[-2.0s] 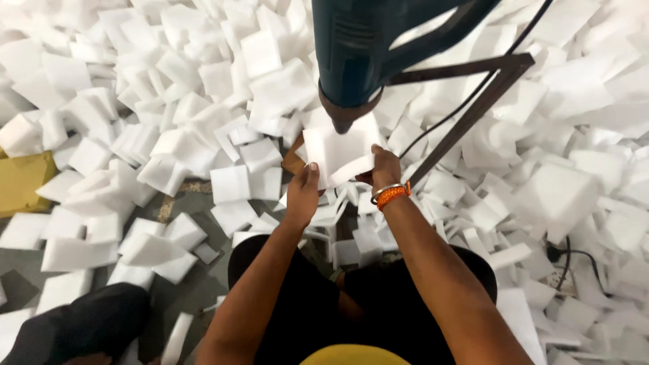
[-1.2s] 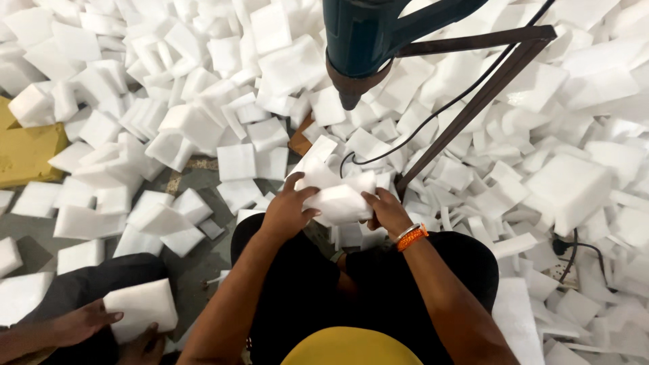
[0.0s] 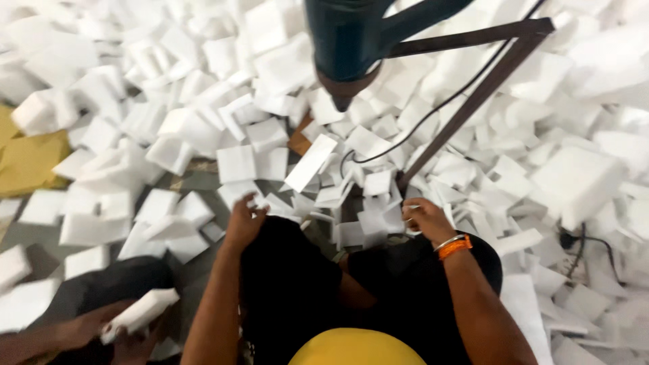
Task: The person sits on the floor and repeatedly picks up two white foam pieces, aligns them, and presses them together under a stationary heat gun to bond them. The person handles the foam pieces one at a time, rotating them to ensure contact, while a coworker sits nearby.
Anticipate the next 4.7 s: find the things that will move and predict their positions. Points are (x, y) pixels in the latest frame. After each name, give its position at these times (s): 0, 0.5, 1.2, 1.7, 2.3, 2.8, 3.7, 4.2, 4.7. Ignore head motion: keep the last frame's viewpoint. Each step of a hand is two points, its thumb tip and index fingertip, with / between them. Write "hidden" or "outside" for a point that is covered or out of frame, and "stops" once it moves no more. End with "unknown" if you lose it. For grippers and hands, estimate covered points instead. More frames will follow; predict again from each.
folded white foam piece: hidden hidden hidden hidden (494, 218) (385, 221) (368, 228) (361, 228) (363, 220)
large white foam block: (578, 182) (578, 182) (578, 182) (610, 167) (556, 185) stops
left hand: (266, 204)/(251, 190) (279, 210)/(268, 200) (281, 209)/(267, 202) (274, 213)/(262, 206) (280, 207)/(270, 201) (327, 222)/(335, 212) (342, 241)/(340, 220) (337, 231)/(333, 213) (244, 209)/(230, 196)
right hand: (406, 209)/(404, 204) (508, 212)/(510, 212) (549, 220)/(600, 203) (597, 204)/(622, 187) (501, 243)/(508, 228) (403, 214)/(403, 191) (366, 247)/(370, 226) (360, 249)/(362, 228) (364, 237)/(373, 218)

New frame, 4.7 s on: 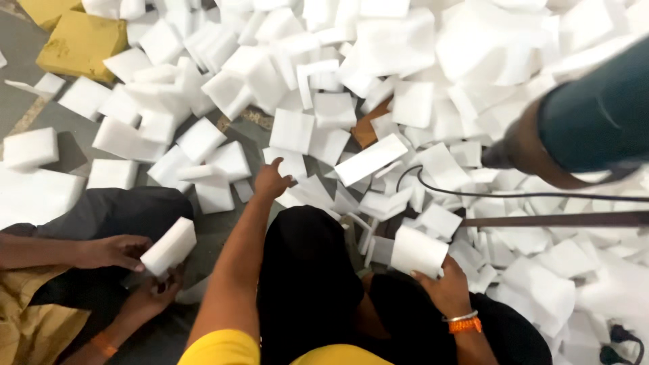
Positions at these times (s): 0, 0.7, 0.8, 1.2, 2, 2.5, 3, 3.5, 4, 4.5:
folded white foam piece: (419, 251) (418, 247) (419, 246) (428, 250) (439, 281) (445, 283) (453, 239) (467, 193) (467, 212) (440, 262)
flat white foam square: (287, 164) (293, 168) (297, 170) (330, 165) (391, 251) (401, 255) (411, 222) (444, 141) (423, 195) (402, 249)
left hand: (291, 175)/(280, 155) (294, 168)/(266, 164) (295, 172)/(277, 173) (327, 179)/(307, 158) (402, 269)/(395, 217) (412, 278)/(405, 213) (412, 209)/(419, 189) (453, 113)/(472, 104) (418, 176)/(429, 153) (403, 238)/(406, 207)
right hand: (413, 271)/(429, 253) (413, 262)/(428, 250) (414, 263)/(428, 251) (427, 263)/(458, 236) (443, 292)/(483, 263) (448, 296)/(492, 269) (477, 239)/(480, 217) (512, 168)/(535, 145) (492, 214)/(525, 191) (456, 265)/(490, 245)

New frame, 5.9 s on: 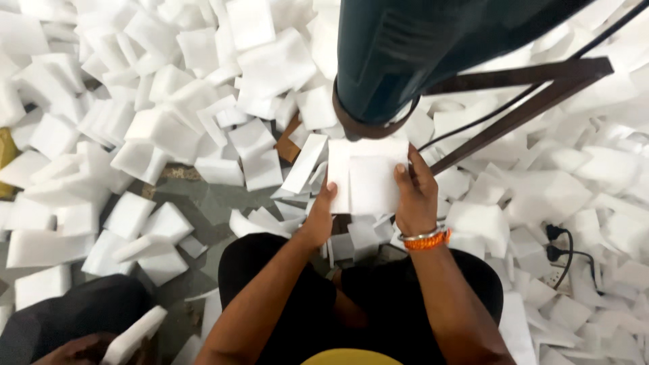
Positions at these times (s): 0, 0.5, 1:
folded white foam piece: (375, 180) (372, 146) (367, 192)
flat white foam square: (339, 176) (338, 124) (332, 195)
left hand: (331, 181)/(338, 166) (321, 118)/(333, 104) (331, 204)/(323, 176)
right hand: (398, 167)/(406, 148) (409, 110)/(408, 104) (388, 180)/(405, 162)

